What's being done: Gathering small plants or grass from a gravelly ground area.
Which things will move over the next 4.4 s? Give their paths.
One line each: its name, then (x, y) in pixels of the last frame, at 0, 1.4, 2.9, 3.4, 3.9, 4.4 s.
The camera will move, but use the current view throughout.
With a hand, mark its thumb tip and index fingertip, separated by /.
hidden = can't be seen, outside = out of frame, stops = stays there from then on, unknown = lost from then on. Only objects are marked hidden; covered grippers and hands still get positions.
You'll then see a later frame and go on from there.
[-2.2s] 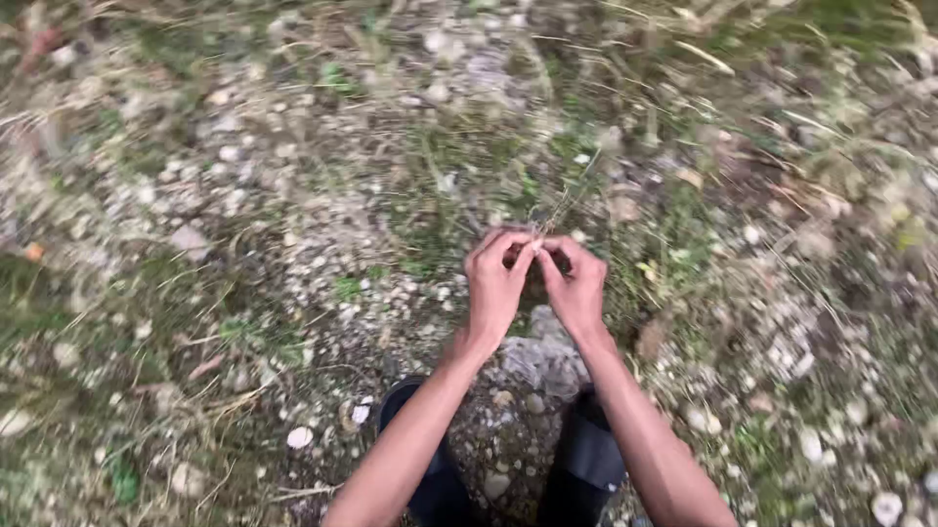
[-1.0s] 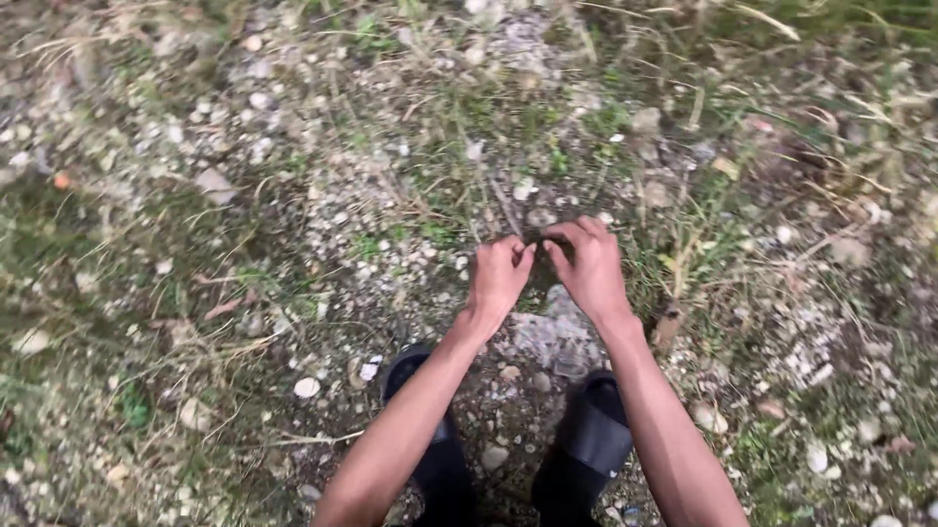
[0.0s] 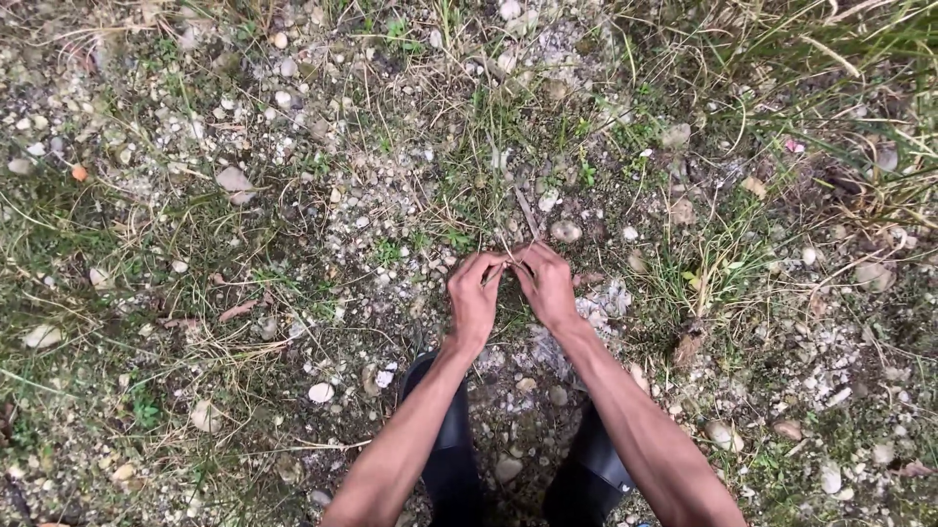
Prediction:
small tuft of grass: (507, 252) (708, 287) hidden hidden hidden hidden
grass tuft with green leaves: hidden hidden (432, 228) (450, 225) (475, 251) (691, 236)
left hand: (501, 268)/(503, 260) (688, 288)/(706, 282) (427, 242)/(423, 223) (437, 239)/(438, 228) (465, 257)/(462, 248) (679, 240)/(684, 225)
right hand: (516, 268)/(508, 256) (710, 306)/(711, 298) (443, 236)/(438, 215) (467, 230)/(461, 216) (490, 250)/(482, 252) (688, 248)/(688, 248)

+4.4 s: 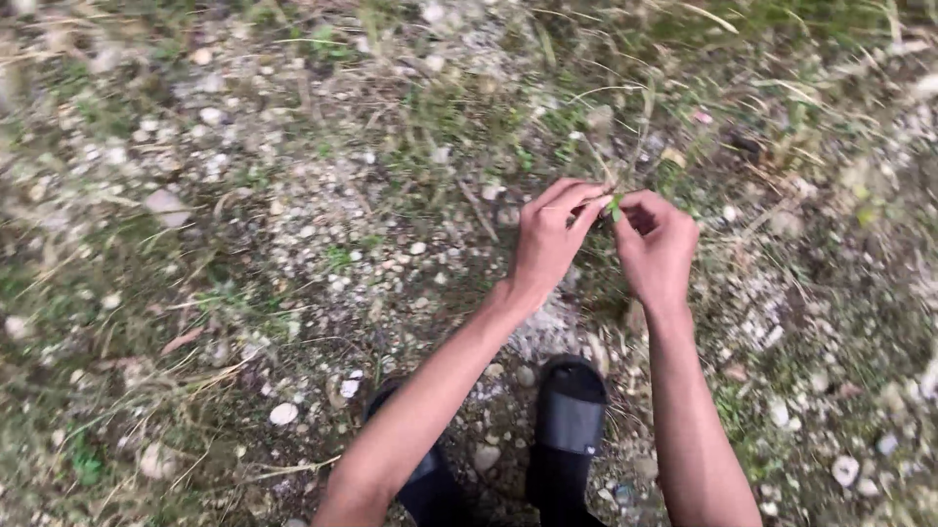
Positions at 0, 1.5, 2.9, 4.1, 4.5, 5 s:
small tuft of grass: hidden (412, 233) (658, 227) hidden hidden hidden
left hand: (601, 202)/(603, 187) (412, 249)/(403, 244) (648, 230)/(648, 222) (455, 236)/(448, 243) (421, 219)/(414, 203) (417, 222)/(416, 213)
right hand: (615, 211)/(616, 211) (431, 243)/(420, 223) (644, 241)/(652, 234) (484, 232)/(478, 219) (436, 221)/(432, 200) (433, 218)/(432, 209)

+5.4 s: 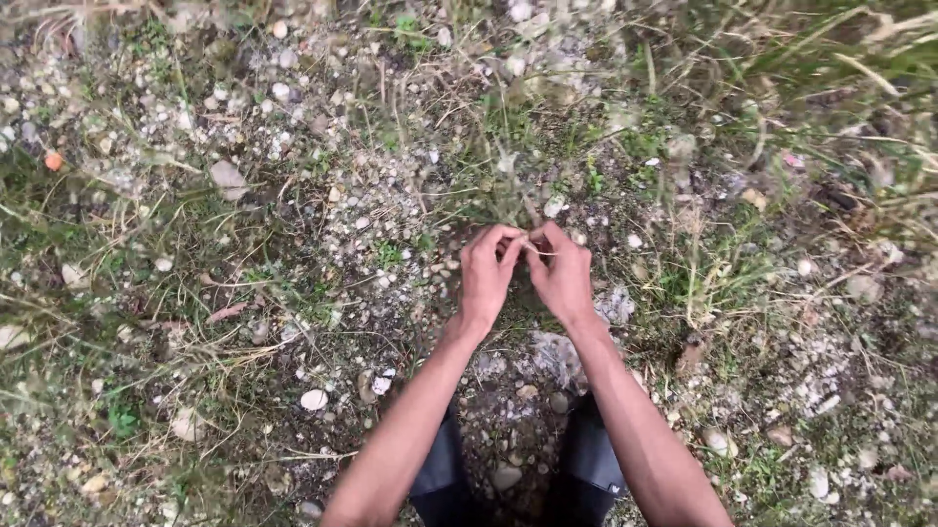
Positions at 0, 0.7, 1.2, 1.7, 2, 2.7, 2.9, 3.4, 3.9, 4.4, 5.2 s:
small tuft of grass: (528, 240) (697, 291) hidden hidden hidden hidden hidden hidden hidden hidden hidden
small tuft of grass: hidden hidden hidden hidden (490, 194) (482, 215) (485, 219) (574, 214) (702, 274) hidden hidden
left hand: (520, 243)/(518, 236) (683, 293)/(687, 290) (654, 294)/(678, 271) (490, 230)/(483, 214) (483, 208)/(479, 188) (475, 223)/(478, 211) (478, 229)/(484, 217) (573, 221)/(565, 216) (703, 274)/(705, 269) (661, 281)/(660, 271) (425, 213)/(408, 186)
right hand: (530, 247)/(531, 239) (702, 309)/(705, 300) (696, 291)/(705, 277) (526, 231)/(525, 209) (491, 215)/(491, 196) (492, 215)/(494, 211) (493, 221)/(494, 219) (573, 225)/(576, 219) (698, 289)/(707, 283) (676, 290)/(681, 282) (450, 210)/(442, 190)

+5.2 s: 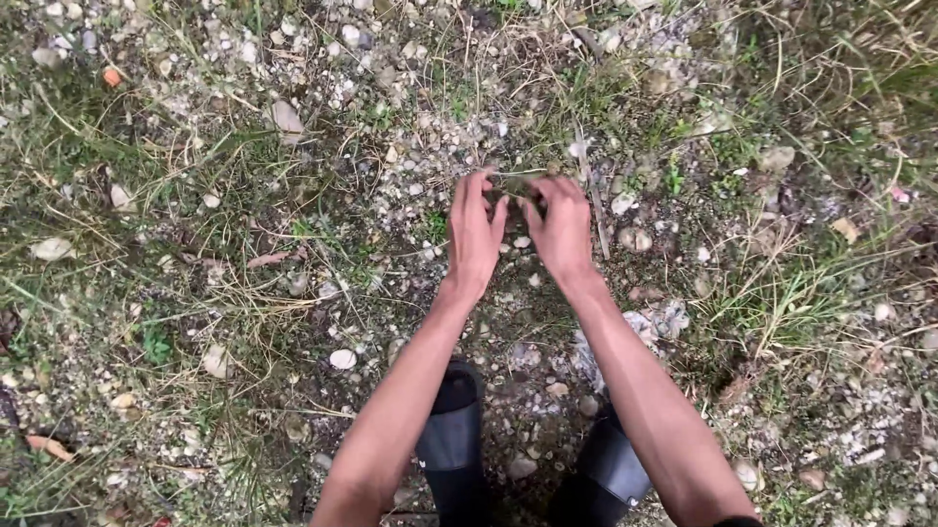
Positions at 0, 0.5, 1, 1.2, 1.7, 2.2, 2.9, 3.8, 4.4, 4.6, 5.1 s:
small tuft of grass: (511, 183) (520, 175) (532, 200) (587, 206) (786, 297) (769, 315) hidden hidden hidden hidden hidden
small tuft of grass: hidden hidden hidden hidden hidden hidden hidden (553, 164) (571, 166) (612, 169) (781, 263)
left hand: (502, 200)/(490, 168) (510, 188)/(511, 172) (527, 208)/(528, 195) (581, 213)/(577, 204) (788, 299)/(780, 297) (754, 311)/(751, 310) (556, 204)/(553, 205) (547, 172)/(545, 165) (565, 175)/(565, 166) (604, 181)/(605, 171) (775, 265)/(775, 252)
right hand: (529, 201)/(525, 179) (523, 190)/(527, 175) (539, 206)/(544, 199) (590, 217)/(593, 210) (777, 311)/(780, 303) (771, 332)/(778, 325) (605, 230)/(604, 218) (555, 179)/(560, 170) (574, 181)/(579, 175) (610, 186)/(617, 177) (775, 270)/(783, 266)

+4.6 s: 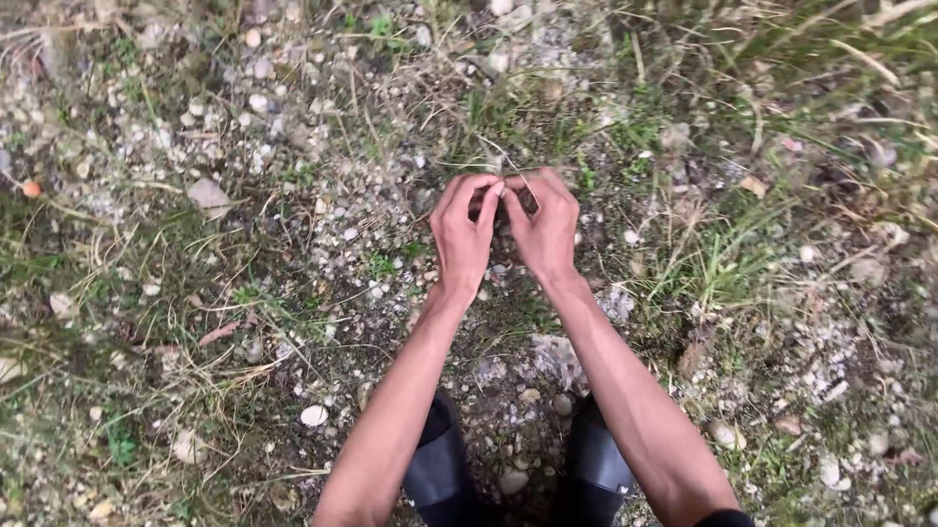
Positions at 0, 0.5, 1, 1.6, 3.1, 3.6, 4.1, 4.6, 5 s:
small tuft of grass: (501, 176) (677, 226) (729, 278) hidden hidden hidden hidden hidden hidden
small tuft of grass: hidden hidden hidden hidden (435, 221) (516, 196) (698, 244) (699, 283) hidden
left hand: (496, 189)/(494, 179) (672, 229)/(669, 218) (721, 282)/(721, 279) (684, 271)/(689, 257) (423, 228)/(423, 224) (512, 204)/(504, 200) (699, 250)/(698, 238) (689, 279)/(692, 283) (637, 274)/(640, 260)
right hand: (505, 191)/(509, 181) (675, 234)/(681, 229) (733, 297)/(732, 289) (726, 270)/(734, 265) (436, 224)/(432, 217) (517, 208)/(519, 201) (685, 260)/(687, 249) (703, 297)/(702, 289) (674, 274)/(677, 258)

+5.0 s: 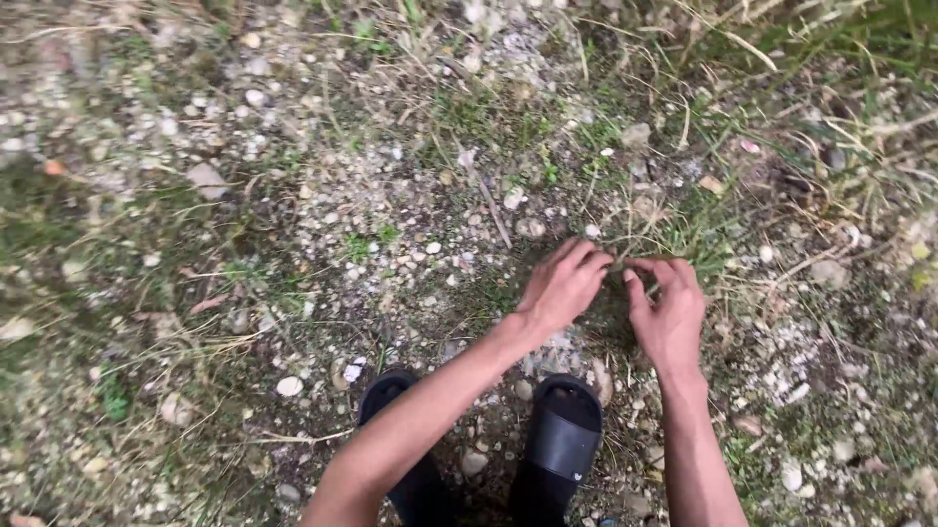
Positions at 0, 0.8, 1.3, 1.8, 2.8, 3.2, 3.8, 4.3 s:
small tuft of grass: hidden hidden hidden hidden (434, 183) (438, 198) (577, 197) (676, 304)
left hand: (601, 276)/(605, 262) (437, 240)/(435, 194) (425, 222)/(420, 173) (423, 203)/(415, 161) (423, 188)/(425, 185) (423, 198)/(427, 198) (569, 198)/(571, 183) (672, 299)/(674, 293)
right hand: (632, 276)/(635, 260) (525, 287)/(541, 235) (526, 277)/(535, 225) (469, 226)/(478, 181) (439, 193)/(439, 181) (445, 208)/(445, 200) (578, 207)/(587, 195) (669, 307)/(688, 313)

